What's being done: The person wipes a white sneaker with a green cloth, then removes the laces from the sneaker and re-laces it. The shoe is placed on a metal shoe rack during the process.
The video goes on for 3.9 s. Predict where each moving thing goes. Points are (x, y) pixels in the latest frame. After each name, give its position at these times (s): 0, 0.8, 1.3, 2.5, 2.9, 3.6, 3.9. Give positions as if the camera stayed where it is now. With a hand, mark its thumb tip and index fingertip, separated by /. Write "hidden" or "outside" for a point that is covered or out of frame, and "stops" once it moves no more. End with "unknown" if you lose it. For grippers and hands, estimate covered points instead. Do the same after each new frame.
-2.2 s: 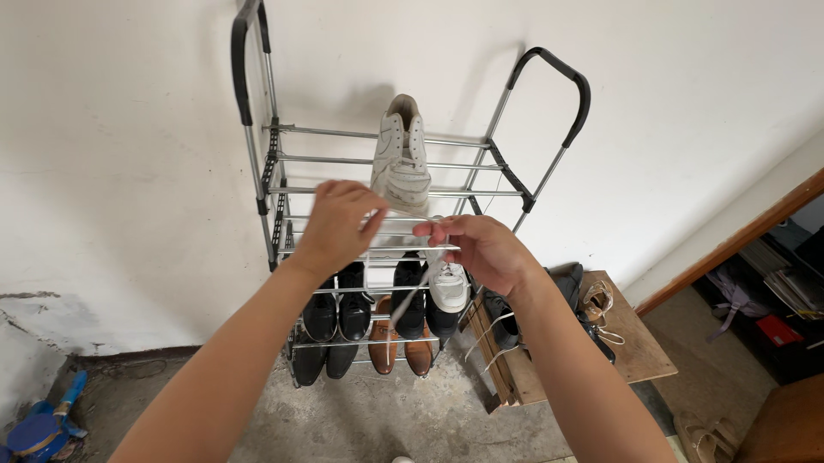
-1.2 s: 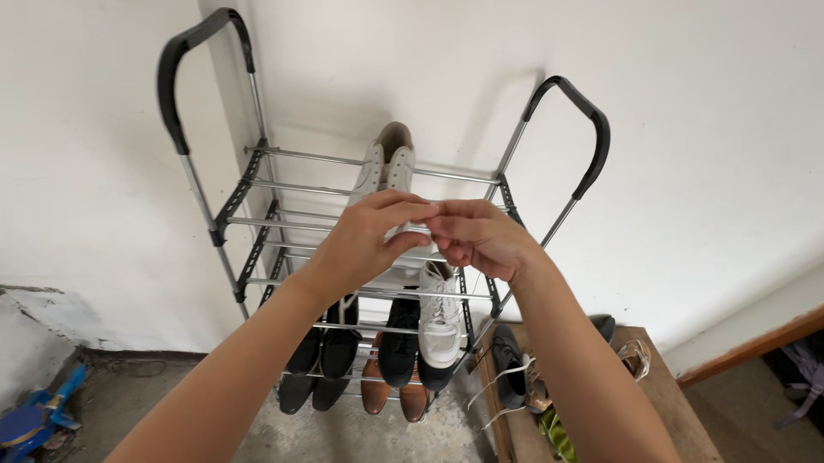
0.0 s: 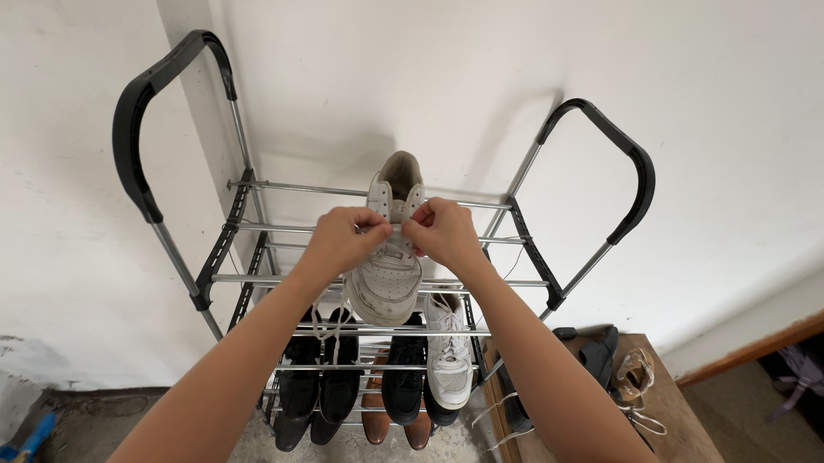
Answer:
white shoelace: (397, 231) (409, 237) (410, 240) (423, 248) (420, 253) (423, 251) (406, 253)
left hand: (387, 231)/(384, 229) (402, 240)/(402, 241) (401, 240)/(399, 243) (399, 215)/(402, 244) (390, 228)/(408, 220) (373, 235)/(381, 225) (395, 256)/(382, 255)
right hand: (407, 226)/(415, 227) (420, 226)/(421, 225) (423, 226)/(422, 226) (560, 202)/(558, 193) (442, 244)/(442, 230) (478, 233)/(477, 231) (421, 241)/(429, 242)

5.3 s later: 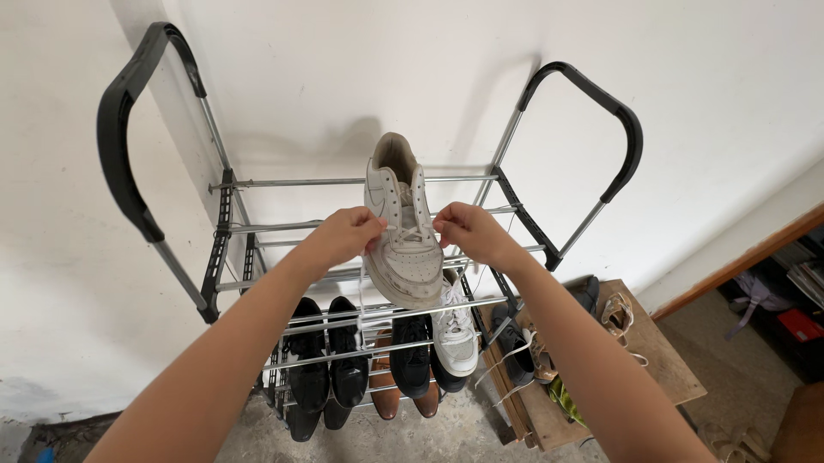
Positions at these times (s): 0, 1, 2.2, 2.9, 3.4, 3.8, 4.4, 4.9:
white sneaker: (402, 224) (429, 234) stops
white shoelace: (409, 235) (518, 283) (489, 310) (502, 318) (502, 326) (515, 340) (480, 305) (482, 326)
left hand: (386, 221)/(381, 240) (500, 279)/(516, 283) (495, 315)/(496, 319) (518, 330)/(507, 327) (511, 332)/(503, 333) (508, 334)/(504, 335) (472, 294)/(468, 296) (495, 347)/(488, 337)
right hand: (440, 227)/(438, 231) (563, 310)/(532, 307) (504, 327)/(488, 332) (516, 346)/(501, 334) (526, 340)/(506, 347) (529, 362)/(519, 352) (524, 377)/(518, 374) (498, 324)/(479, 325)

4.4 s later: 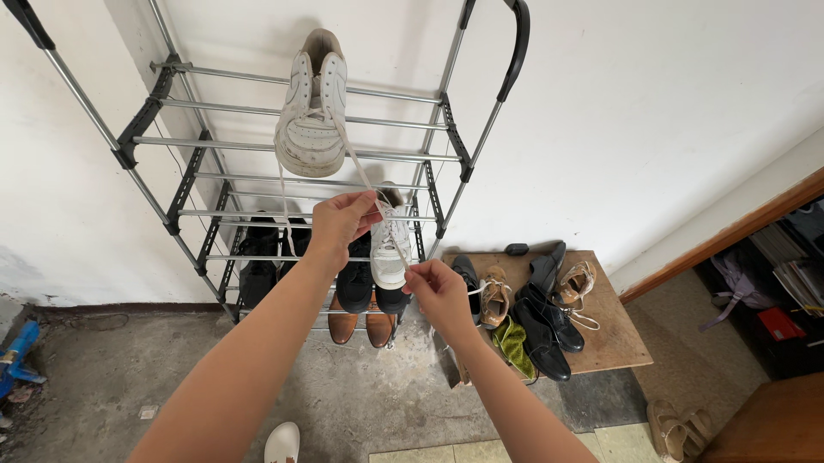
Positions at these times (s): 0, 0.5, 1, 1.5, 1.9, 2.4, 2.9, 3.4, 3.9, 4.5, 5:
white sneaker: (313, 105) (313, 105) (313, 105) (313, 105) (313, 105) (313, 105) (313, 105) (313, 105) (321, 120) (317, 119) (312, 121)
white shoelace: (380, 206) (376, 223) (383, 226) (400, 247) (406, 266) (394, 250) (394, 223) (370, 176) (349, 135) (331, 129) (326, 135)
left hand: (374, 195)/(374, 200) (382, 239)/(382, 235) (372, 221)/(379, 229) (402, 244)/(401, 244) (398, 249)/(401, 249) (375, 241)/(376, 243) (364, 236)/(358, 234) (336, 196)/(329, 204) (338, 95)/(321, 99) (320, 110)/(321, 116) (317, 113)/(319, 119)
right hand: (408, 274)/(407, 274) (389, 221)/(379, 226) (388, 238)/(379, 245) (415, 278)/(412, 277) (428, 287)/(420, 279) (450, 268)/(436, 244) (466, 189)/(454, 192) (393, 117)/(388, 122) (357, 116)/(356, 122) (335, 123)/(340, 122) (329, 127)/(332, 128)

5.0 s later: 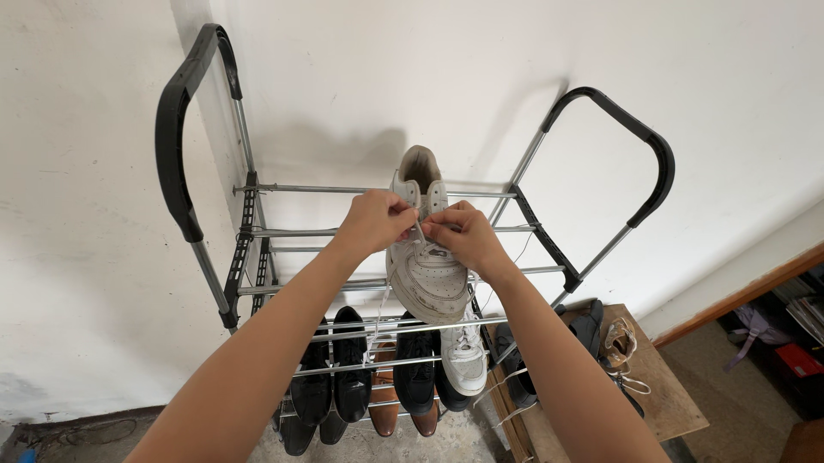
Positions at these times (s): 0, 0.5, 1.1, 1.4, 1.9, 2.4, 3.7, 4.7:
white shoelace: (420, 237) (408, 218) (432, 234) (420, 232) (407, 240) (412, 247) (413, 261) (476, 296)
left hand: (411, 216)/(409, 219) (375, 176)/(382, 184) (394, 225)/(376, 220) (401, 202)/(402, 212) (338, 189)/(314, 191) (411, 229)/(397, 228) (404, 254)/(399, 271) (475, 345)/(471, 330)
right hand: (426, 230)/(424, 228) (427, 227)/(422, 227) (457, 199)/(437, 199) (449, 205)/(428, 203) (442, 214)/(428, 200) (416, 261)/(432, 240) (440, 267)/(436, 252) (494, 305)/(475, 302)

